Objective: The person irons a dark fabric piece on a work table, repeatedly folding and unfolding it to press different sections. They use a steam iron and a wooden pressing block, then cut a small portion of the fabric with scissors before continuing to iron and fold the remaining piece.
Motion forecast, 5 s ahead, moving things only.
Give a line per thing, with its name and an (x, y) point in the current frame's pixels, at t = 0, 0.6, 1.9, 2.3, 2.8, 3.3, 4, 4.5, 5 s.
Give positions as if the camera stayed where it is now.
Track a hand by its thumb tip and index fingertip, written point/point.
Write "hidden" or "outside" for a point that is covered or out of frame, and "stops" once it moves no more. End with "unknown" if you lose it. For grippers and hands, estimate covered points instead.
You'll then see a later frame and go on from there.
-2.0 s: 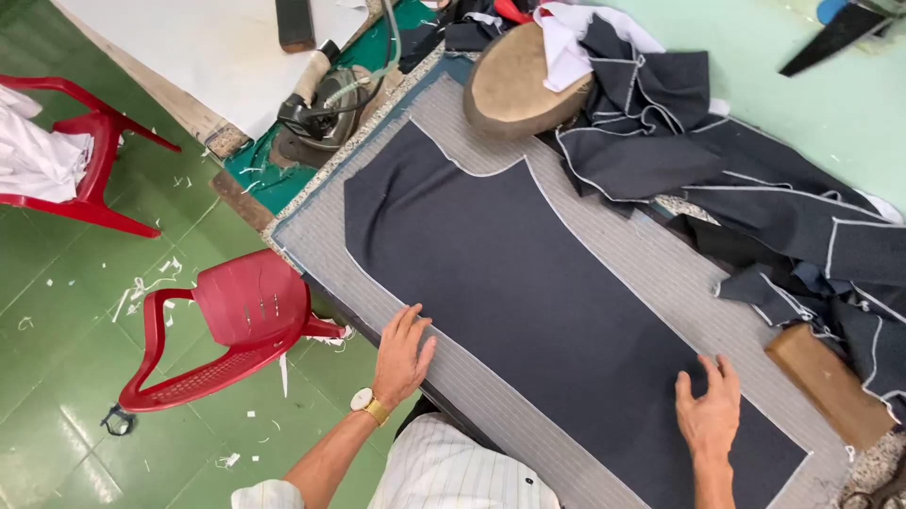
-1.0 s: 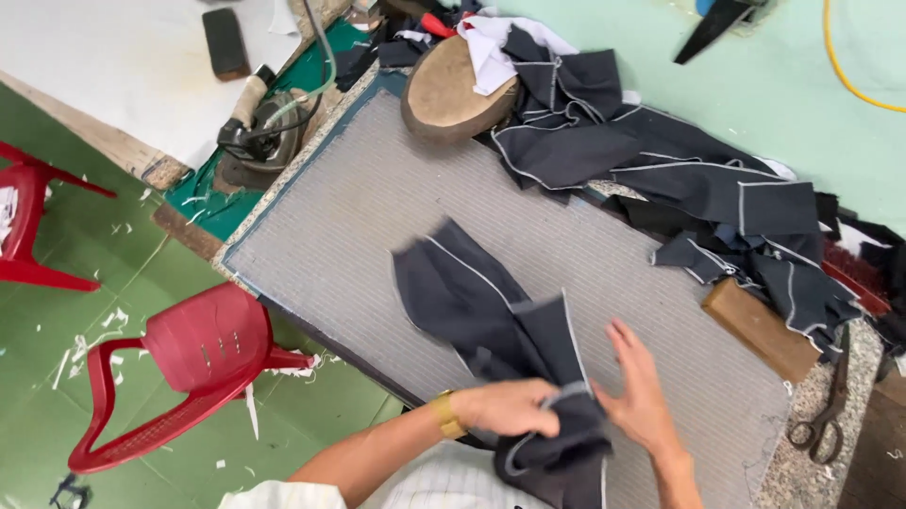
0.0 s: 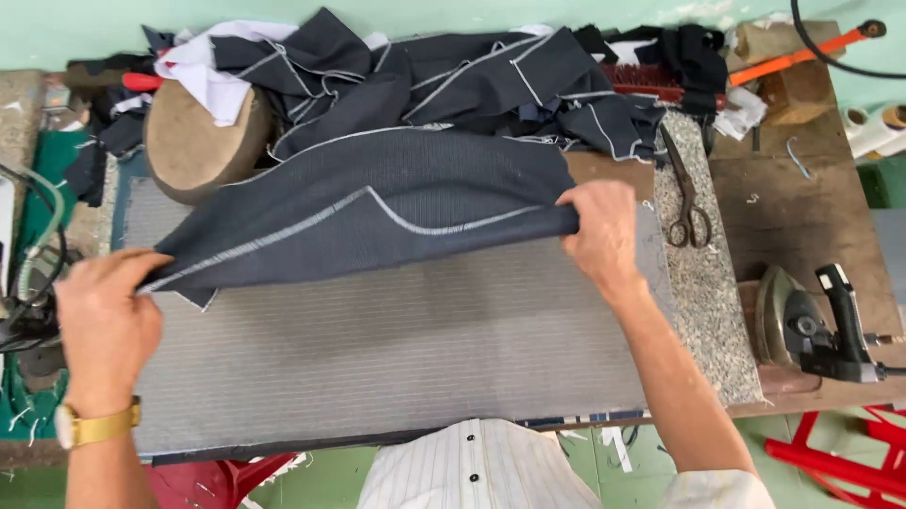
dark trouser panel with white stitched edges: (375, 205) (358, 288) (355, 320) stops
steam iron with black handle and tan hose: (810, 325) (810, 325) (810, 325) (810, 325) (810, 325) (807, 321) (795, 346) (562, 315) (422, 251)
left hand: (129, 304)/(168, 261) (238, 383)/(241, 339) (412, 284)/(405, 259) (427, 287)/(409, 254) (469, 297)/(457, 261) (450, 325)/(424, 296) (371, 359)/(334, 341) (393, 304)/(369, 275) (372, 301)/(357, 280)
right hand: (571, 227)/(561, 202) (551, 339)/(539, 315) (503, 296)/(525, 267) (493, 301)/(523, 263) (563, 311)/(578, 282) (818, 307)/(863, 283) (792, 319)/(807, 332) (523, 317)/(540, 299) (369, 266)/(392, 250)

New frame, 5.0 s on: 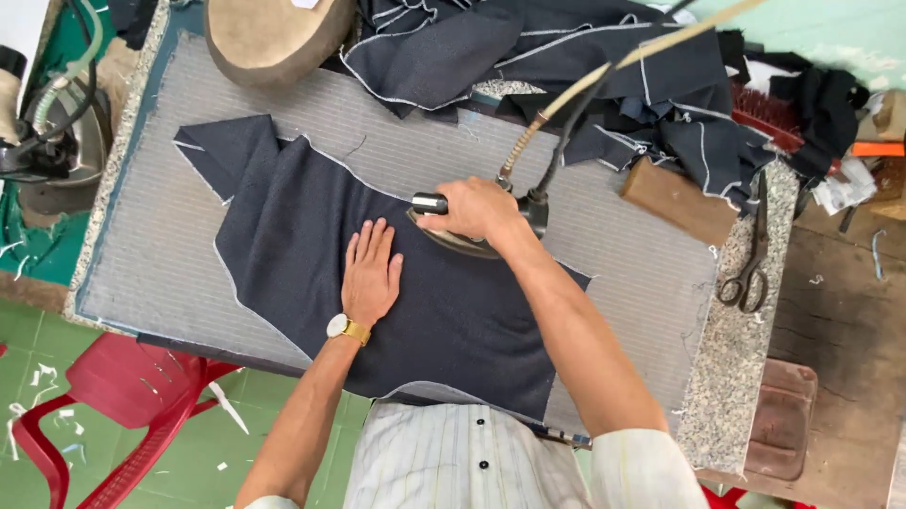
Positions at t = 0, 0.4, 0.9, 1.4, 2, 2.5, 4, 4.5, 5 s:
steam iron with black handle and tan hose: (474, 226) (533, 289) (563, 339) (577, 359) (627, 407) (753, 485) (827, 431) stops
rectangular wooden pressing block: (679, 202) (679, 202) (679, 202) (679, 204) (555, 298) (534, 330) (664, 228) stops
left hand: (401, 256)/(392, 228) (402, 256)/(394, 228) (532, 227)/(528, 194) (654, 220)/(686, 177) (537, 330)/(549, 277) (518, 354)/(535, 308) (507, 330)/(504, 299) (469, 324)/(452, 290) (425, 341)/(423, 324)
right hand: (417, 225)/(443, 214) (474, 314)/(493, 300) (505, 359)/(518, 347) (521, 383)/(541, 378) (577, 425)/(588, 420) (723, 461)/(725, 462) (785, 367)/(789, 357) (591, 317)/(590, 302) (553, 301)/(553, 288)

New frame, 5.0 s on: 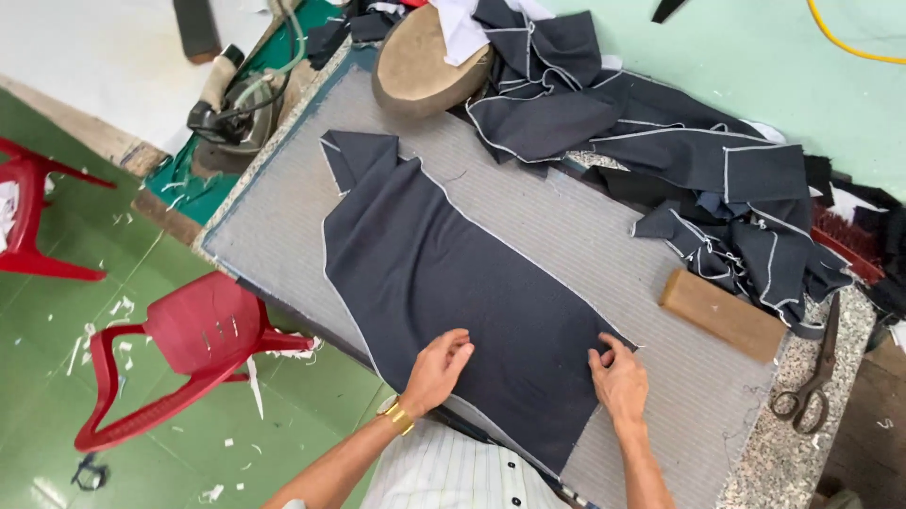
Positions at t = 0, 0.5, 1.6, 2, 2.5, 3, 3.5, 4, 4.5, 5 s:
dark trouser panel with white stitched edges: (460, 311) (436, 286) (437, 415) (411, 395) (451, 229) (513, 182) (479, 214) (481, 213) (474, 233) (453, 267)
left hand: (470, 345)/(470, 333) (531, 300)/(508, 295) outside unknown
right hand: (594, 354)/(597, 343) (558, 358)/(564, 357) (448, 435)/(429, 417) (532, 431)/(533, 391) (648, 395)/(650, 392) (800, 381)/(822, 354) (672, 375)/(686, 356) (677, 339)/(680, 339) (684, 408)/(691, 414) (663, 469)/(670, 469)

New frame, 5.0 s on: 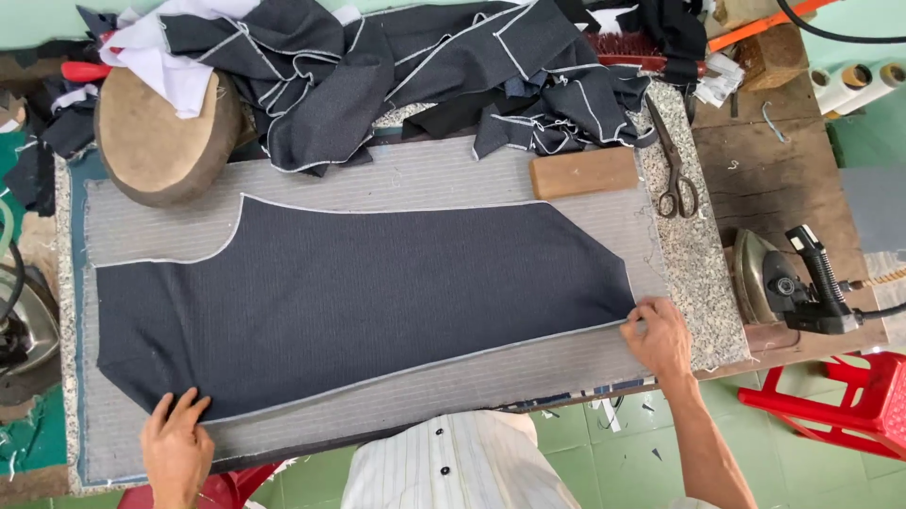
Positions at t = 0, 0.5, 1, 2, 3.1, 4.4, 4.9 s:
dark trouser panel with white stitched edges: (361, 300) (374, 299) (381, 298) (381, 310) (371, 296) stops
steam iron with black handle and tan hose: (786, 283) (786, 283) (786, 283) (786, 283) (786, 283) (785, 279) (713, 301)
left hand: (193, 427)/(206, 400) (333, 338)/(307, 311) (348, 337)/(321, 309) (274, 261)/(253, 247) (286, 346)/(258, 319) (378, 337)/(355, 311) (277, 460)/(239, 466)
right hand: (631, 323)/(635, 319) (567, 212)/(571, 186) (522, 235)/(519, 204) (618, 223)/(629, 213) (583, 296)/(620, 277) (774, 271)/(808, 249) unknown

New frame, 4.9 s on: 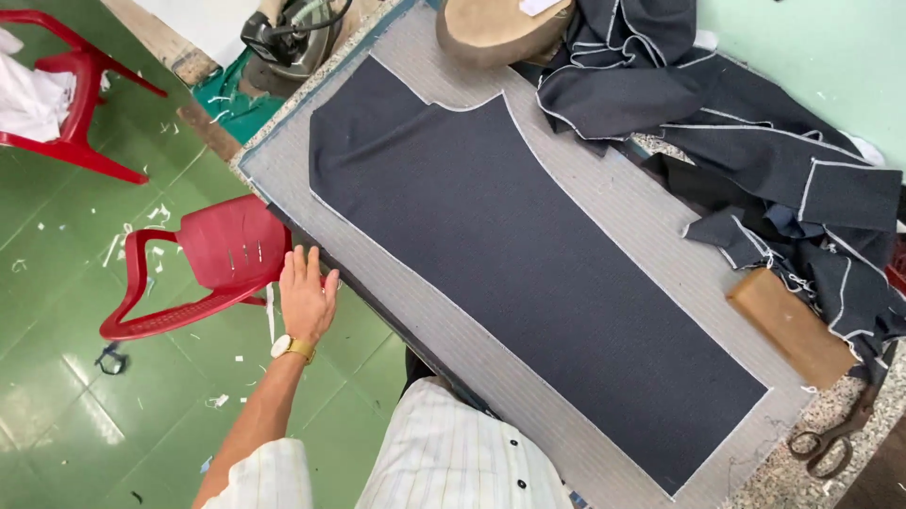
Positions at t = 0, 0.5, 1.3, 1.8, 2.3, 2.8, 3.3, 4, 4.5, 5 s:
steam iron with black handle and tan hose: outside (685, 496) (437, 167) (513, 159) (686, 357) (694, 384) (501, 255) (582, 382) (698, 499) (543, 353)
left hand: (336, 271)/(316, 249) (309, 191)/(289, 167) (300, 165)/(287, 149) (295, 158)/(285, 141) (297, 156)/(286, 149) (295, 158)/(286, 144) (295, 159)/(284, 149) (299, 221)/(286, 201) (254, 314)/(248, 310) (271, 195)/(263, 196)

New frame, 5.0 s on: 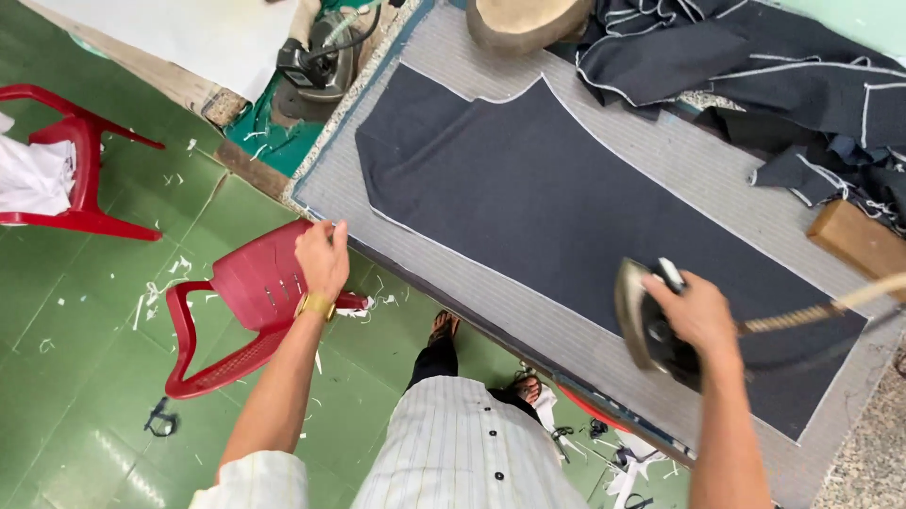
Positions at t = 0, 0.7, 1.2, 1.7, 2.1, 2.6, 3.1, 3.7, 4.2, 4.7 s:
dark trouser panel with white stitched edges: (587, 233) (587, 233) (587, 233) (587, 233) (587, 233) (587, 233) (587, 233) (681, 142) (583, 276) (578, 236)
steam iron with black handle and tan hose: (662, 325) (484, 182) (509, 237) (837, 373) outside hidden hidden outside stops
left hand: (346, 221)/(334, 225) (362, 164)/(354, 178) (365, 167)/(356, 164) (427, 184)/(416, 174) (472, 247)/(459, 233) (462, 226)/(451, 214) (475, 117)/(486, 93) (438, 40)/(442, 24) (414, 231)/(415, 225) (464, 146)/(448, 135)
right hand: (646, 277)/(668, 285) (437, 152)/(464, 158) (456, 209)/(477, 220) (825, 315)/(832, 342) outside unknown

